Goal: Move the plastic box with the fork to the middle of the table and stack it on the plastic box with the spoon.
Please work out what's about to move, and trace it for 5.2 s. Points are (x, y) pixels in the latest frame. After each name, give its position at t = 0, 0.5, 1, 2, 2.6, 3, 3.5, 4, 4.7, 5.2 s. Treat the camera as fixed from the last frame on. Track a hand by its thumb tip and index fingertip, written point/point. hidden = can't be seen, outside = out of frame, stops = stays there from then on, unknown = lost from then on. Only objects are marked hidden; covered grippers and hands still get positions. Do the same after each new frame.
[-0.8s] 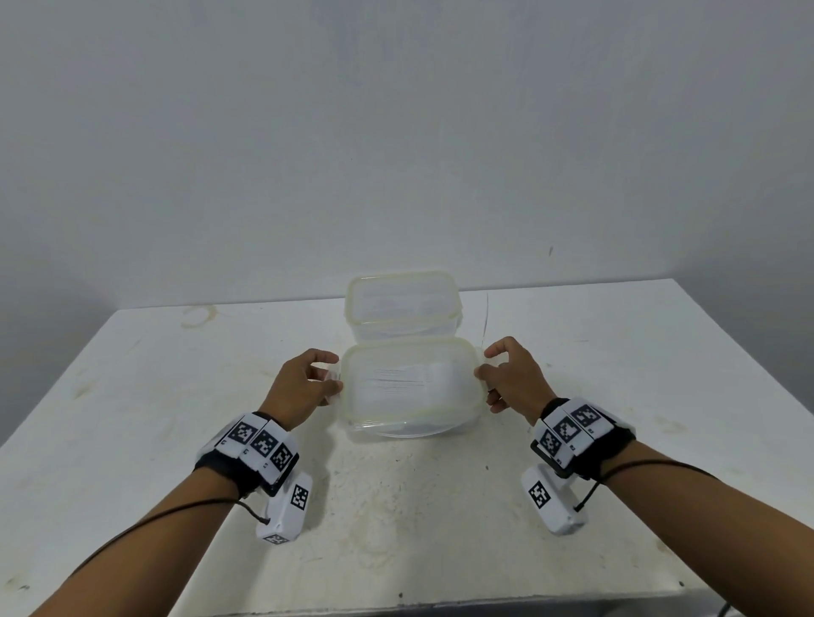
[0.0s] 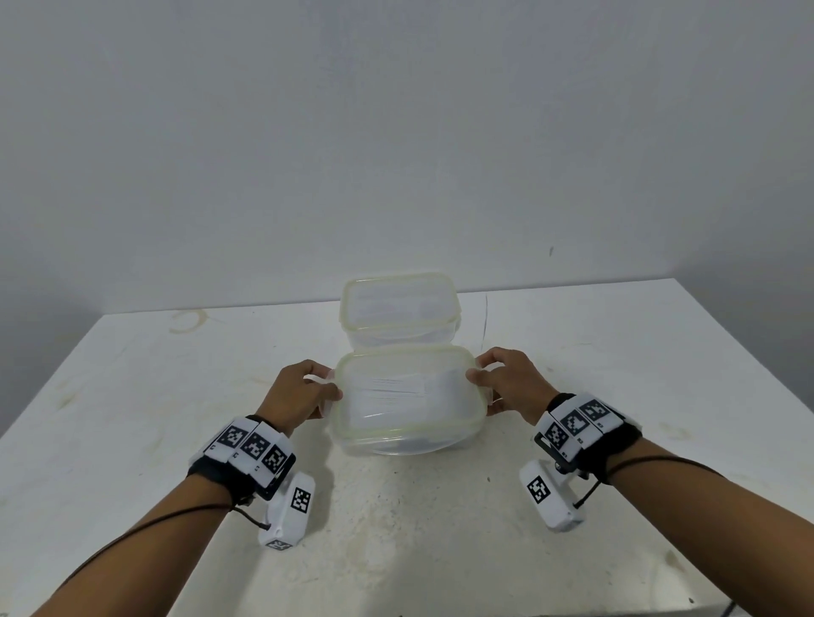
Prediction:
left hand: (335, 397)/(332, 383) (341, 368)/(343, 368) (347, 360)/(349, 363) (347, 360)/(345, 358) (342, 374)/(342, 367) (335, 376)/(340, 369) (339, 375)/(342, 367) (346, 384)/(334, 393) (343, 395)/(343, 387) (388, 442)/(383, 344)
right hand: (467, 371)/(474, 370) (465, 355)/(468, 361) (463, 351)/(470, 359) (464, 353)/(468, 367) (463, 362)/(476, 368) (459, 363)/(475, 369) (458, 363)/(476, 370) (461, 361)/(478, 384) (468, 368)/(472, 374) (438, 438)/(429, 343)

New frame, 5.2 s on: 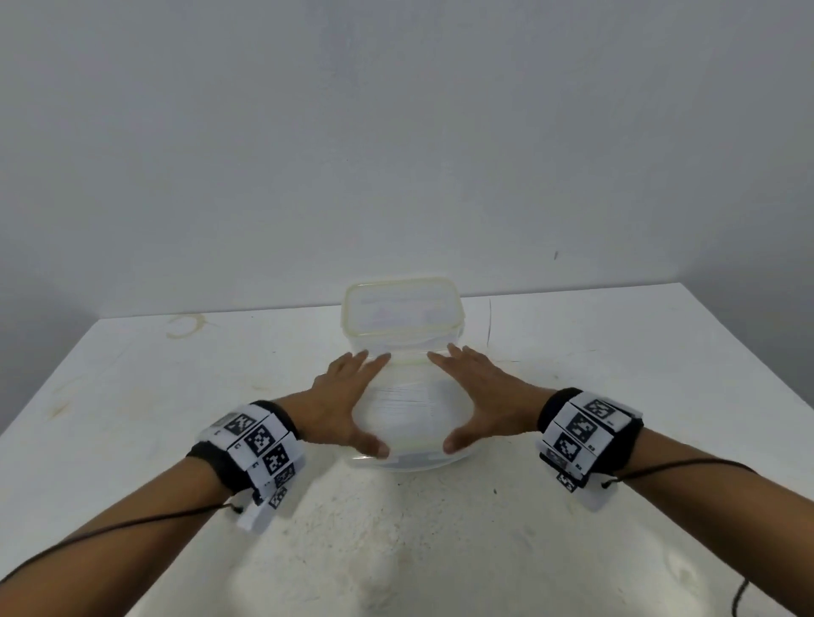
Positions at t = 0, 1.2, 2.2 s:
left hand: (392, 455)/(386, 352) (385, 464)/(401, 366) (390, 402)/(388, 364)
right hand: (443, 449)/(434, 350) (438, 455)/(424, 357) (419, 397)/(430, 351)

